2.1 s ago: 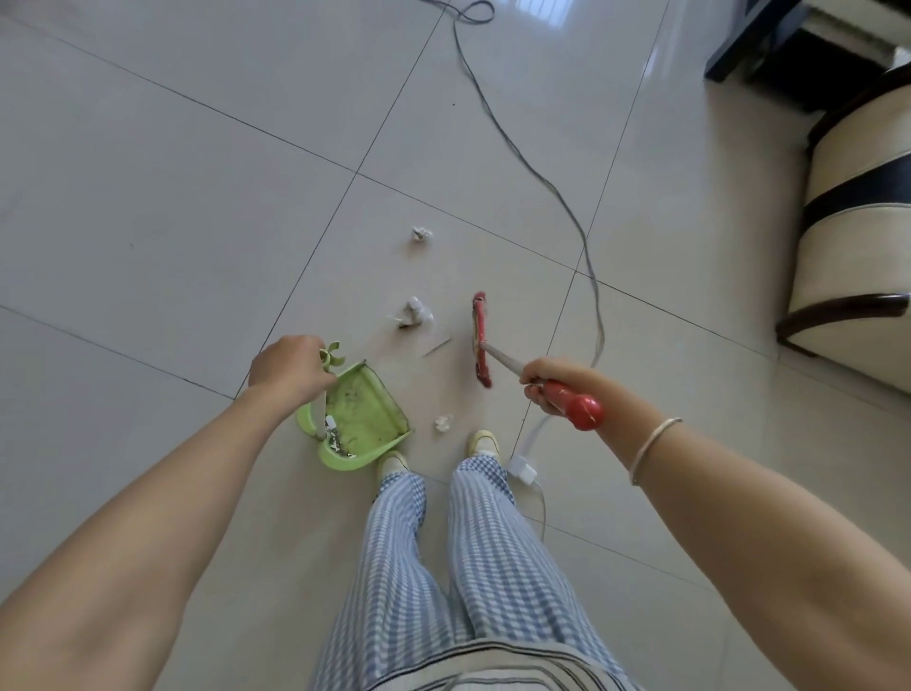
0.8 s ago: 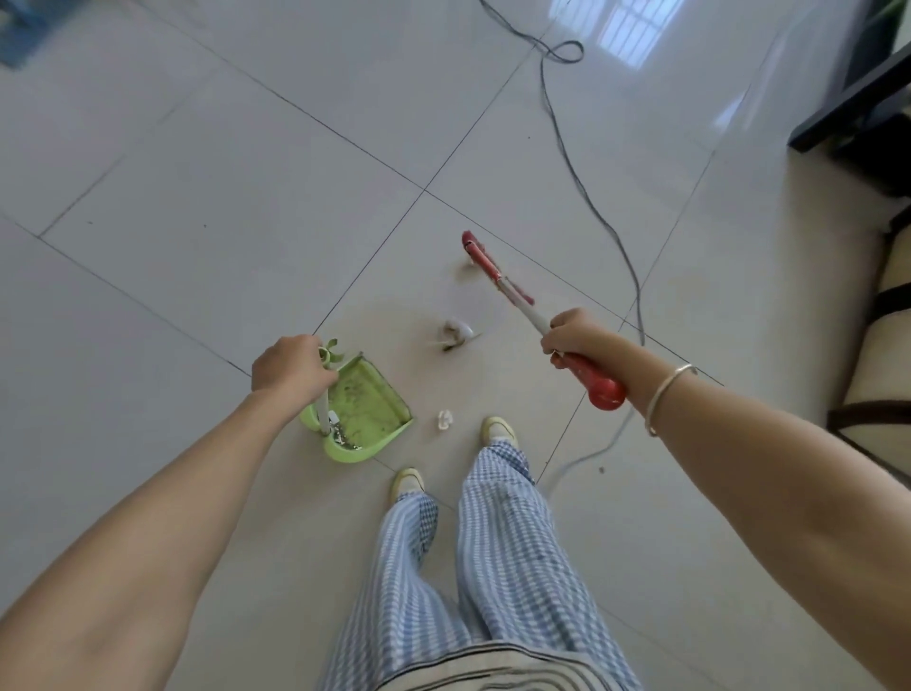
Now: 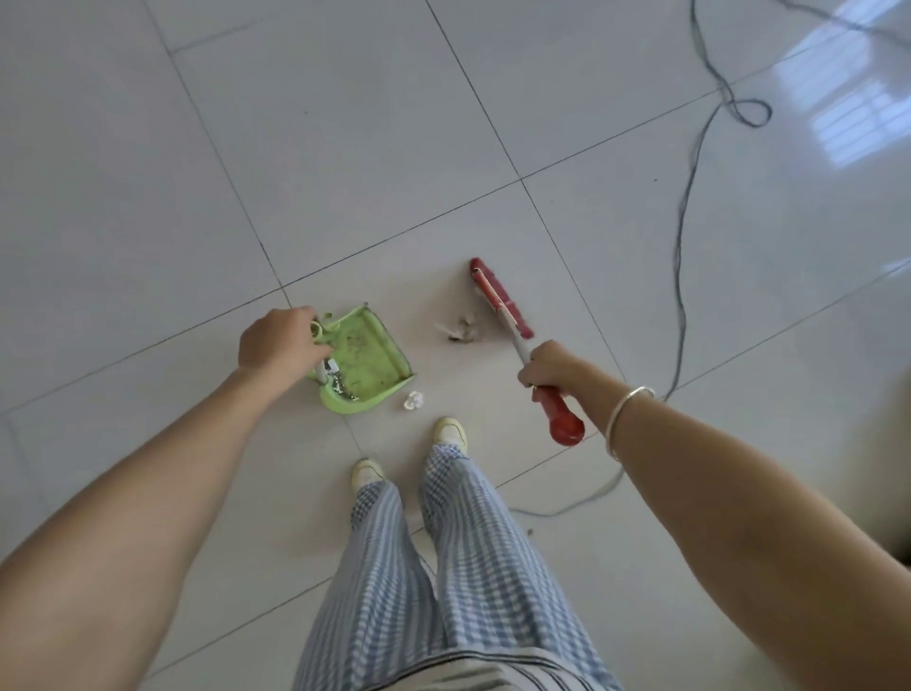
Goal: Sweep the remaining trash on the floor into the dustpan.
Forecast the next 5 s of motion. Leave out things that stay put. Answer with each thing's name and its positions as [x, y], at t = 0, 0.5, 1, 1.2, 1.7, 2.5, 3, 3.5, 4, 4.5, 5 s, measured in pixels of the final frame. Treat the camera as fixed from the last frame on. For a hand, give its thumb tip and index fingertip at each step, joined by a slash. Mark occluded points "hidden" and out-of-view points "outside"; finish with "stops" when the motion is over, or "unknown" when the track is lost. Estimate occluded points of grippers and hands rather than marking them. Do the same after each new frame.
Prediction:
red broom with metal pole: [518, 342] [460, 407] [408, 475] [376, 509] [365, 539] [341, 542] [379, 486] [340, 514] [103, 682] outside outside
green long-handled dustpan: [363, 362] [298, 458] [236, 558] [260, 554] [259, 549] [231, 579] [209, 583] [133, 610] outside outside outside
small crumpled paper wad: [468, 322] [408, 353] [376, 375] [343, 401] [289, 447] [265, 457] [251, 463] [188, 487] [81, 593] [40, 649] [50, 658]
large crumpled grey-white wad: [463, 333] [424, 363] [409, 376] [384, 398] [321, 456] [314, 469] [290, 463] [238, 483] [166, 565] [139, 608] [160, 608]
small white paper ball: [413, 400] [413, 400] [413, 400] [403, 414] [357, 464] [357, 465] [336, 459] [290, 473] [229, 550] [206, 588] [229, 584]
thin pale stick: hidden [412, 415] [372, 451] [354, 467] [306, 511] [305, 498] [286, 497] [229, 511] [126, 620] [73, 682] [76, 690]
left hand: [319, 345]/[311, 332] [241, 430]/[241, 409] [191, 540]/[189, 522] [217, 555]/[212, 540] [205, 574]/[200, 559] [166, 597]/[166, 582] [139, 630]/[141, 615] outside/[40, 688] outside outside outside
right hand: [529, 379]/[529, 379] [490, 438]/[492, 439] [438, 509]/[444, 506] [401, 547]/[407, 541] [410, 562]/[413, 569] [406, 578]/[400, 556] [437, 525]/[431, 496] [373, 545]/[367, 539] [148, 684]/outside outside outside

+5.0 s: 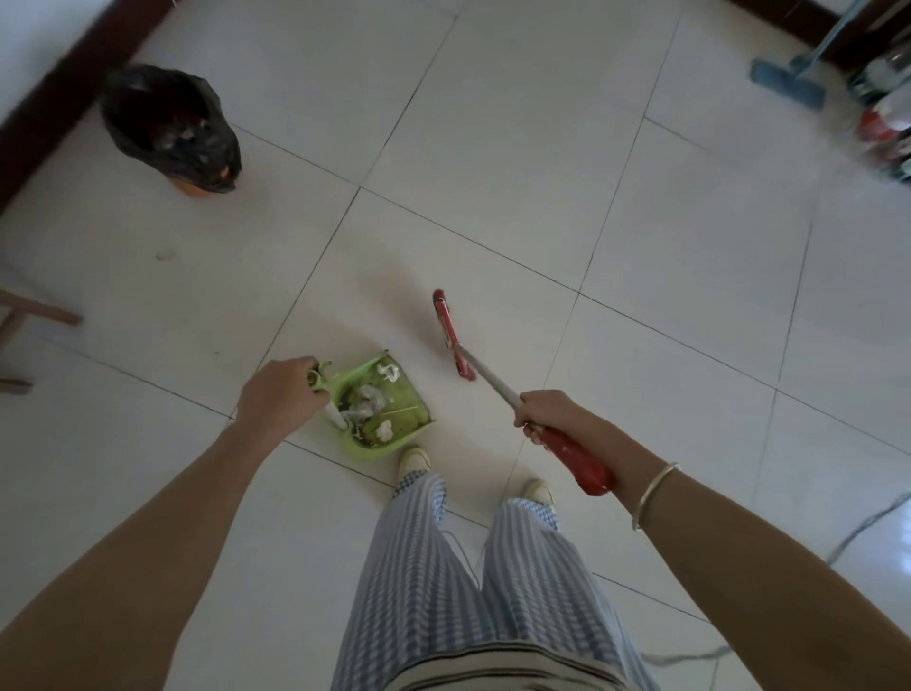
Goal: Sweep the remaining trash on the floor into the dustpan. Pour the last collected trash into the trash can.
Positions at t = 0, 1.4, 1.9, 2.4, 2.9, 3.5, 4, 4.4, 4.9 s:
red broom with metal pole: [497, 385] [506, 387] [440, 447] [330, 512] [353, 437] [305, 483] [270, 392] [217, 206] outside
green long-handled dustpan: [377, 407] [351, 434] [262, 496] [199, 501] [194, 480] [182, 477] [130, 446] [86, 277] outside
small crumpled paper wad: [389, 372] [339, 410] [251, 472] [184, 477] [176, 455] [157, 456] [101, 421] [44, 249] outside
large crumpled grey-white wad: [366, 400] [338, 433] [257, 490] [207, 493] [205, 470] [195, 467] [142, 438] [81, 285] outside
small white paper ball: [384, 430] [365, 448] [280, 512] [231, 511] [225, 489] [215, 484] [188, 448] [169, 290] [65, 18]
thin pale stick: [401, 410] [376, 430] [288, 496] [225, 495] [216, 476] [200, 471] [159, 436] [120, 261] outside
left hand: [319, 393]/[316, 385] [280, 453]/[273, 448] [182, 508]/[181, 496] [149, 522]/[139, 519] [159, 490]/[150, 480] [144, 480]/[132, 479] [52, 450]/[61, 445] outside outside
right hand: [517, 421]/[520, 418] [538, 416]/[531, 412] [466, 484]/[464, 479] [365, 573]/[375, 559] [379, 483]/[386, 461] [353, 521]/[356, 497] [319, 442]/[328, 411] [272, 261]/[271, 219] [210, 1]/outside

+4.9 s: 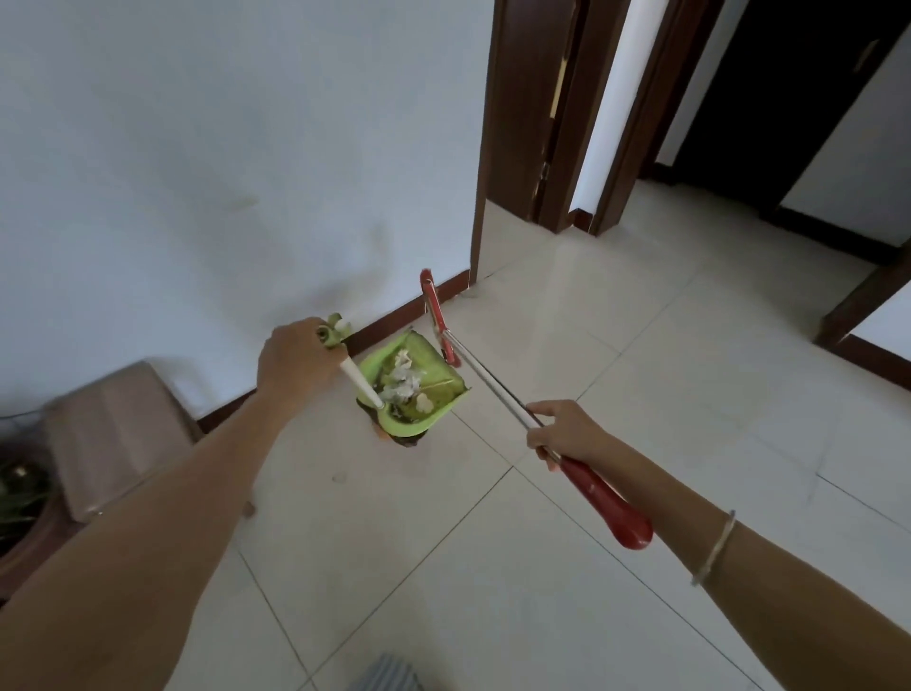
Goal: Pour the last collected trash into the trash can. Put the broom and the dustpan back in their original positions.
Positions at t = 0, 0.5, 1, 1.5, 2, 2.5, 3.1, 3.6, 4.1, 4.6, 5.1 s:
red broom with metal pole: [501, 393] [458, 314] [474, 299] [495, 299] [512, 297] [511, 291] [413, 254] [281, 260] [254, 239] [217, 270] [190, 313]
green long-handled dustpan: [408, 385] [365, 292] [396, 265] [431, 262] [455, 241] [452, 255] [361, 256] [244, 288] [224, 269] [200, 305] [187, 339]
small crumpled paper wad: [403, 359] [371, 274] hidden hidden hidden hidden hidden hidden hidden hidden hidden
large crumpled grey-white wad: [400, 383] [356, 287] [390, 261] [456, 292] hidden hidden hidden hidden hidden hidden hidden
small white paper ball: [424, 403] [362, 309] [386, 271] [435, 282] hidden hidden hidden hidden hidden hidden hidden
left hand: [334, 348]/[332, 353] [354, 255]/[349, 252] [412, 233]/[410, 231] [453, 237]/[453, 232] [483, 221]/[481, 228] [473, 230]/[473, 236] [351, 210]/[345, 209] [190, 245]/[186, 246] [161, 216]/[152, 208] [182, 280]/[176, 277] [178, 323]/[180, 333]
right hand: [532, 441]/[523, 407] [480, 343]/[479, 328] [499, 319]/[491, 314] [515, 316]/[505, 317] [531, 311]/[518, 310] [527, 304]/[516, 305] [430, 274]/[428, 268] [293, 270]/[294, 265] [257, 232]/[254, 227] [211, 268]/[209, 264] [185, 318]/[181, 314]

